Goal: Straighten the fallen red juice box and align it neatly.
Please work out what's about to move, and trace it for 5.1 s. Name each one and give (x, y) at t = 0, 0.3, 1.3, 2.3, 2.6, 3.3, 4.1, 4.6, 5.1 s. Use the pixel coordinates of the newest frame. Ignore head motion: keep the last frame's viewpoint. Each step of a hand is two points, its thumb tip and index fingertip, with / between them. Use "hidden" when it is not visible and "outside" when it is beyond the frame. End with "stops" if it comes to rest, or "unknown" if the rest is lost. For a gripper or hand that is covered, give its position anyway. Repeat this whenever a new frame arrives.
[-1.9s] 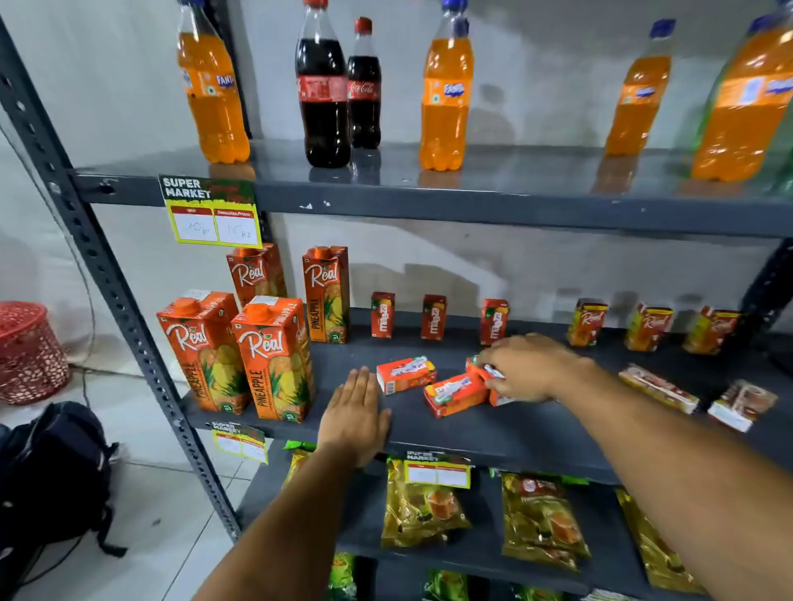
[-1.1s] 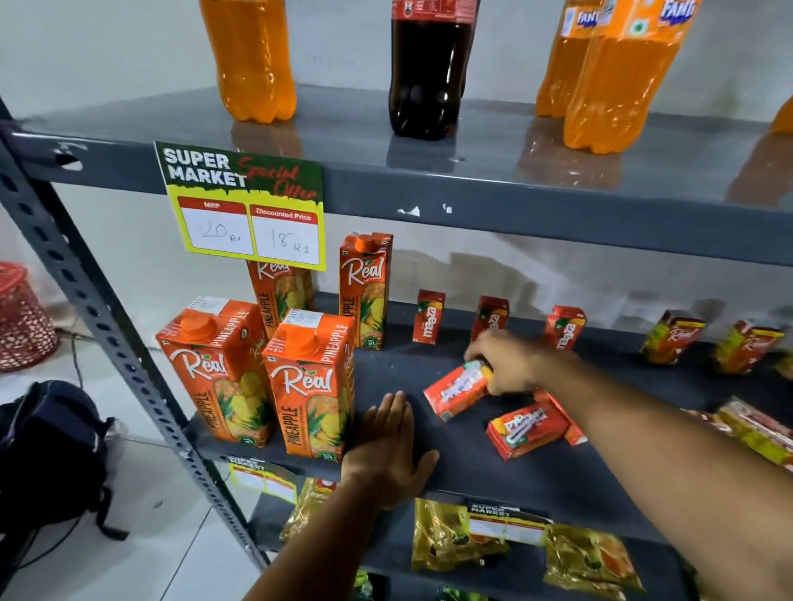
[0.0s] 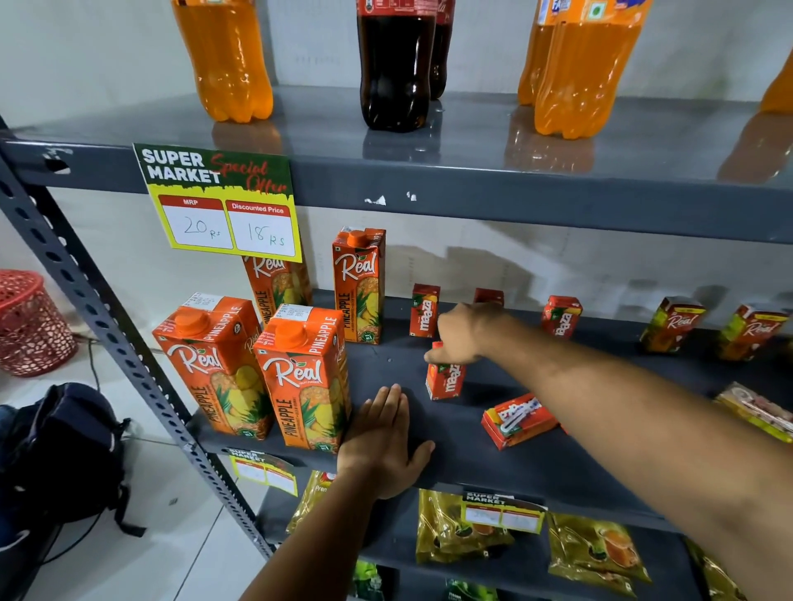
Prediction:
small red Maaza juice box: (520, 419) (520, 419) (507, 364) (505, 381) (507, 386) (506, 374) stops
small red Maaza juice box: (564, 400) (564, 400) (564, 400) (564, 400) (564, 400) (559, 390) (569, 378) (566, 383) (569, 388)
right hand: (426, 357)/(455, 338) (473, 370)/(470, 329) (504, 394)/(523, 382) (487, 351)/(531, 354) (519, 387)/(508, 363) (545, 420)/(580, 414) (540, 396)/(588, 394) (559, 369)/(590, 360) (583, 375)/(559, 362)

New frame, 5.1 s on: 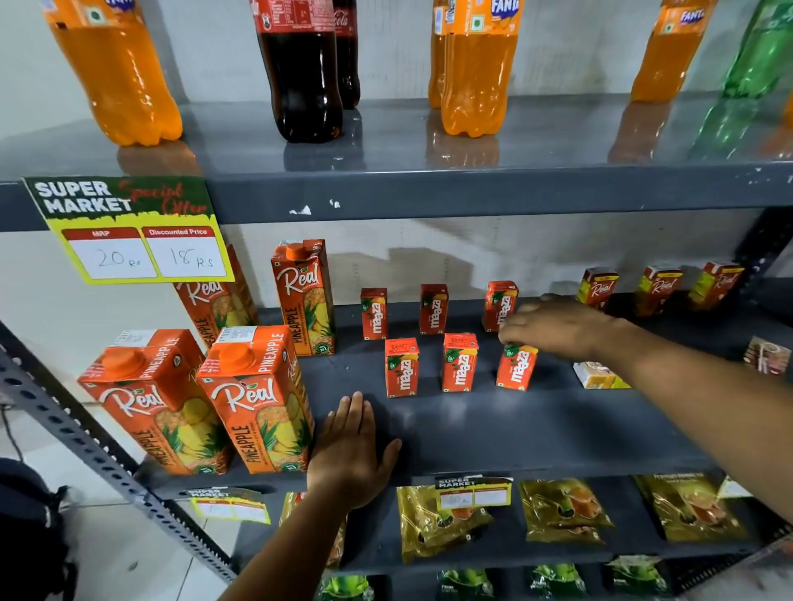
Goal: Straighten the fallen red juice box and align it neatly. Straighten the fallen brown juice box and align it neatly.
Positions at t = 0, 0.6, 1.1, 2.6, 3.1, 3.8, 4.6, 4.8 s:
small brown Real juice box: (603, 374) (603, 374) (615, 363) (623, 352) stops
small brown Real juice box: (682, 365) (682, 365) (682, 365) (673, 363) (696, 355) (683, 351) stops
small brown Real juice box: (767, 357) (767, 357) (767, 357) (767, 357) (767, 357) (767, 357) (750, 370) (752, 373)
left hand: (400, 441)/(364, 394) (631, 437)/(592, 403) (634, 425)/(579, 386) (624, 425)/(578, 387) stops
right hand: (526, 349)/(503, 342) (662, 374)/(639, 340) (652, 363)/(630, 350) (706, 393)/(710, 371) (695, 337)/(699, 328) (703, 347)/(697, 321) outside/(741, 345) (784, 368)/(734, 350)

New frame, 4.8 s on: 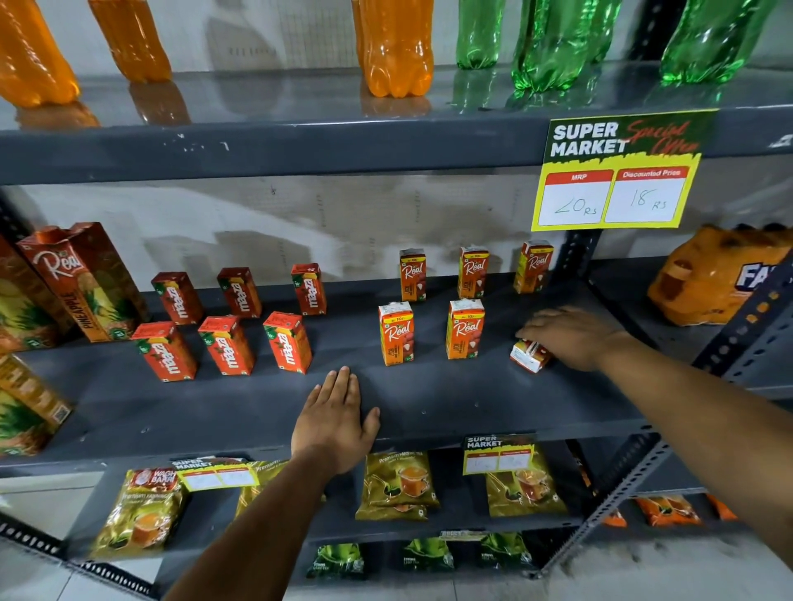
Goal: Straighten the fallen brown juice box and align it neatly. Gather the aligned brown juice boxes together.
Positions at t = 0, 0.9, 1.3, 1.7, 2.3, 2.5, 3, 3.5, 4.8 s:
small brown Real juice box: (396, 333) (396, 333) (396, 333) (396, 333) (405, 331) (430, 329) (438, 335) (464, 369) (473, 383)
small brown Real juice box: (465, 328) (465, 328) (465, 328) (465, 328) (465, 328) (465, 328) (473, 335) (501, 370) (511, 384)
small brown Real juice box: (533, 352) (531, 318) (527, 322) (527, 323) (526, 318) (508, 320) (505, 331) (539, 367) (552, 382)
left hand: (374, 404)/(352, 368) (374, 405)/(352, 369) (375, 405)/(352, 369) (376, 405)/(352, 368) (414, 358)/(402, 330) (434, 356)/(423, 326) (461, 366)/(443, 342) (486, 403)/(468, 371) (461, 424)/(427, 355)
right hand: (550, 346)/(516, 330) (525, 273)/(545, 288) (530, 322)/(518, 300) (556, 310)/(510, 300) (518, 344)/(521, 323) (502, 345)/(500, 330) (482, 374)/(479, 332) (508, 406)/(509, 373) (606, 457)/(613, 397)

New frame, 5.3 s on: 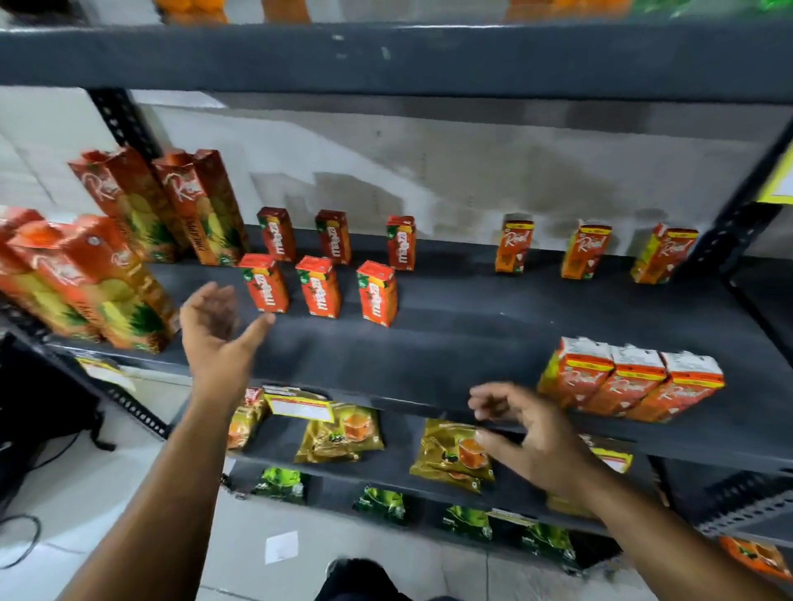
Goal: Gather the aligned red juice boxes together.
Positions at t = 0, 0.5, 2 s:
small red Maaza juice box: (264, 283) (266, 280) (255, 326)
small red Maaza juice box: (318, 286) (318, 286) (280, 330)
small red Maaza juice box: (378, 292) (376, 291) (317, 332)
left hand: (266, 313)/(218, 288) (284, 309)/(278, 280) (269, 369)/(271, 323)
right hand: (469, 429)/(462, 389) (363, 324)/(375, 294) (293, 375)/(311, 327)

